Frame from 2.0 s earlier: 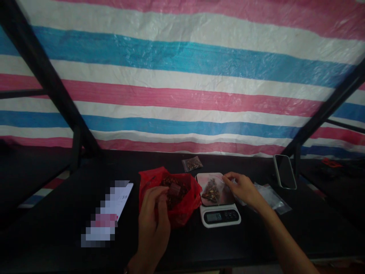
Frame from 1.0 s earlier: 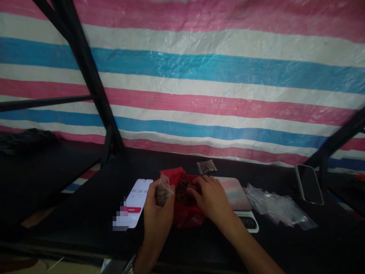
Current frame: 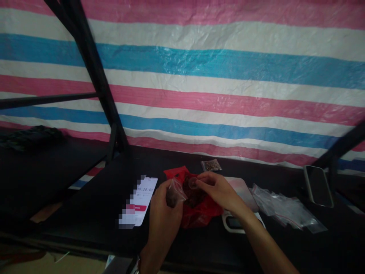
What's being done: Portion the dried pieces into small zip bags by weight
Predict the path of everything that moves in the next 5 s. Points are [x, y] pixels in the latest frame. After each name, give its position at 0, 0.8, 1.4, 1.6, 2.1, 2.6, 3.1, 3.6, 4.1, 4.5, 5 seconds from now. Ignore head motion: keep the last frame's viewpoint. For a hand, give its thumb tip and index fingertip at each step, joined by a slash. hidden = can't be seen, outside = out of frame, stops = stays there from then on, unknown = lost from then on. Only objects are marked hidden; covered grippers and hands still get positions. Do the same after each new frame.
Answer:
small clear zip bag: [175, 193] [190, 189] [190, 189] [196, 190] [237, 190] [237, 190] [237, 190] [238, 188] [213, 191] [200, 201] [199, 204]
left hand: [179, 195]/[177, 183] [192, 189]/[189, 179] [194, 189]/[184, 173] [202, 194]/[190, 172] [195, 195]/[193, 177] [197, 202]/[205, 190] [197, 196]/[206, 192] [200, 204]/[209, 200] [210, 194]/[205, 186] [198, 201]/[194, 198] [198, 203]/[193, 204]
right hand: [194, 180]/[195, 180] [200, 186]/[195, 178] [198, 190]/[196, 189] [205, 190]/[204, 191] [247, 180]/[245, 184] [267, 176]/[261, 178] [256, 174]/[251, 181] [251, 179]/[249, 185] [226, 176]/[224, 180] [200, 186]/[196, 195] [197, 189]/[197, 202]

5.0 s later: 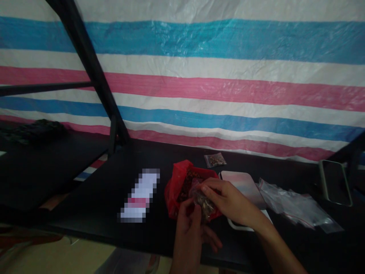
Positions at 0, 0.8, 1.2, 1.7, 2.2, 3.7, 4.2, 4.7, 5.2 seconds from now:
small clear zip bag: [202, 199] [204, 193] [202, 187] [234, 170] [241, 184] [241, 184] [231, 188] [208, 198] [208, 197]
left hand: [200, 199]/[196, 199] [204, 198]/[194, 193] [197, 193]/[194, 185] [199, 187]/[195, 184] [197, 190]/[192, 186] [187, 188]/[188, 187] [215, 196]/[209, 178] [203, 183]/[207, 188] [205, 187]/[206, 187]
right hand: [199, 185]/[200, 198] [205, 179]/[200, 186] [212, 176]/[209, 179] [247, 161]/[246, 159] [260, 170]/[254, 168] [252, 172]/[247, 170] [243, 182]/[235, 177] [216, 190]/[210, 171] [212, 187]/[209, 174]

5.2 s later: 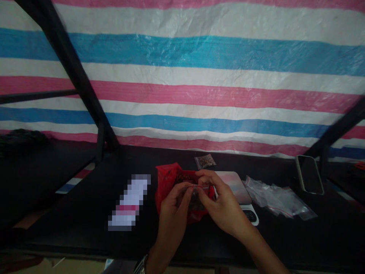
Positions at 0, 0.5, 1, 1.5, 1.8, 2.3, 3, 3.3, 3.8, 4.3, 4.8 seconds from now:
small clear zip bag: [196, 197] [199, 193] [199, 193] [229, 160] [220, 166] stops
small clear zip bag: hidden hidden hidden hidden hidden [253, 192] [198, 247] [186, 237] [178, 232] [159, 244] [151, 233]
left hand: [193, 187]/[194, 187] [195, 184]/[197, 185] [194, 186]/[196, 187] [178, 181]/[181, 170] [169, 181]/[176, 174] [170, 185]/[176, 181] [216, 228]/[220, 219] [202, 218]/[204, 196] [186, 214]/[198, 212] [176, 242]/[181, 243] [163, 221]/[174, 216]
right hand: [199, 187]/[196, 175] [201, 186]/[198, 172] [197, 186]/[196, 171] [233, 149]/[237, 143] [231, 151]/[229, 150] [253, 185]/[244, 183] [210, 223]/[196, 226] [205, 224]/[194, 222] [198, 203]/[185, 204] [191, 186]/[183, 181] [189, 191]/[185, 189]

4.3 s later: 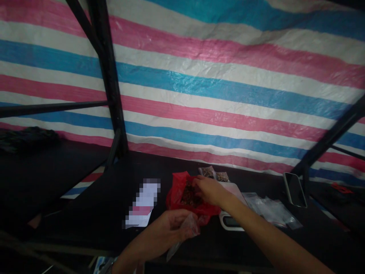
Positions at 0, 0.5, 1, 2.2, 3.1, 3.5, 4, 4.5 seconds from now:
small clear zip bag: [184, 234] [175, 225] [177, 215] [193, 203] [181, 202] [176, 196] [175, 199] [190, 198]
small clear scoop cup: [197, 187] [198, 191] [195, 195] [200, 190] hidden hidden hidden [202, 189]
left hand: [199, 230]/[200, 235] [186, 215]/[191, 214] [183, 202]/[188, 200] [201, 202]/[196, 189] [187, 194]/[181, 187] [178, 183]/[176, 182] [175, 186]/[175, 186] [195, 202]/[188, 185]
right hand: [199, 193]/[191, 188] [197, 197]/[193, 195] [193, 204]/[188, 201] [201, 194]/[199, 192] [204, 188]/[200, 182] [193, 191]/[191, 191] [188, 197]/[187, 198] [205, 186]/[203, 187]

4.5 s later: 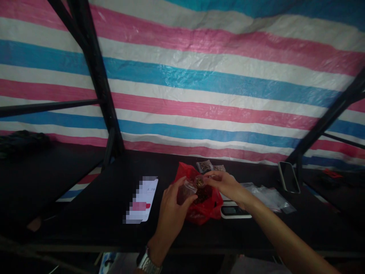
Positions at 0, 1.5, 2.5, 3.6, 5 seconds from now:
small clear zip bag: [188, 191] [174, 195] [184, 193] [190, 188] [197, 193]
left hand: [193, 194]/[185, 179] [180, 190]/[178, 184] [189, 191]/[181, 178] [192, 189]/[184, 174] [189, 183]/[186, 180]
right hand: [202, 178]/[200, 180] [188, 182]/[187, 179] [200, 182]/[199, 183] [201, 182]/[197, 185] [208, 186]/[207, 194]

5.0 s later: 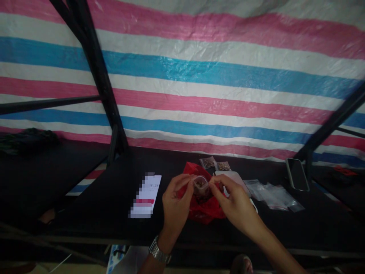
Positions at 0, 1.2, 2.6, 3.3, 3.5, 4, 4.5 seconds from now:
small clear zip bag: [201, 189] [230, 179] [230, 181] [189, 179] [192, 173] [202, 182] [206, 184]
red plastic bag of dried pieces: [201, 196] [194, 193] [192, 184] [187, 181] [185, 184] [188, 187] [194, 182]
left hand: [192, 179]/[189, 176] [173, 182]/[170, 171] [206, 195]/[215, 191] [208, 199]/[213, 191] [205, 201]/[210, 193] [181, 190]/[182, 181] [199, 184]/[197, 176]
right hand: [211, 182]/[211, 190] [214, 184]/[205, 177] [232, 170]/[234, 174] [204, 161]/[202, 166] [199, 168]/[197, 171] [213, 176]/[211, 179] [213, 178]/[209, 181]

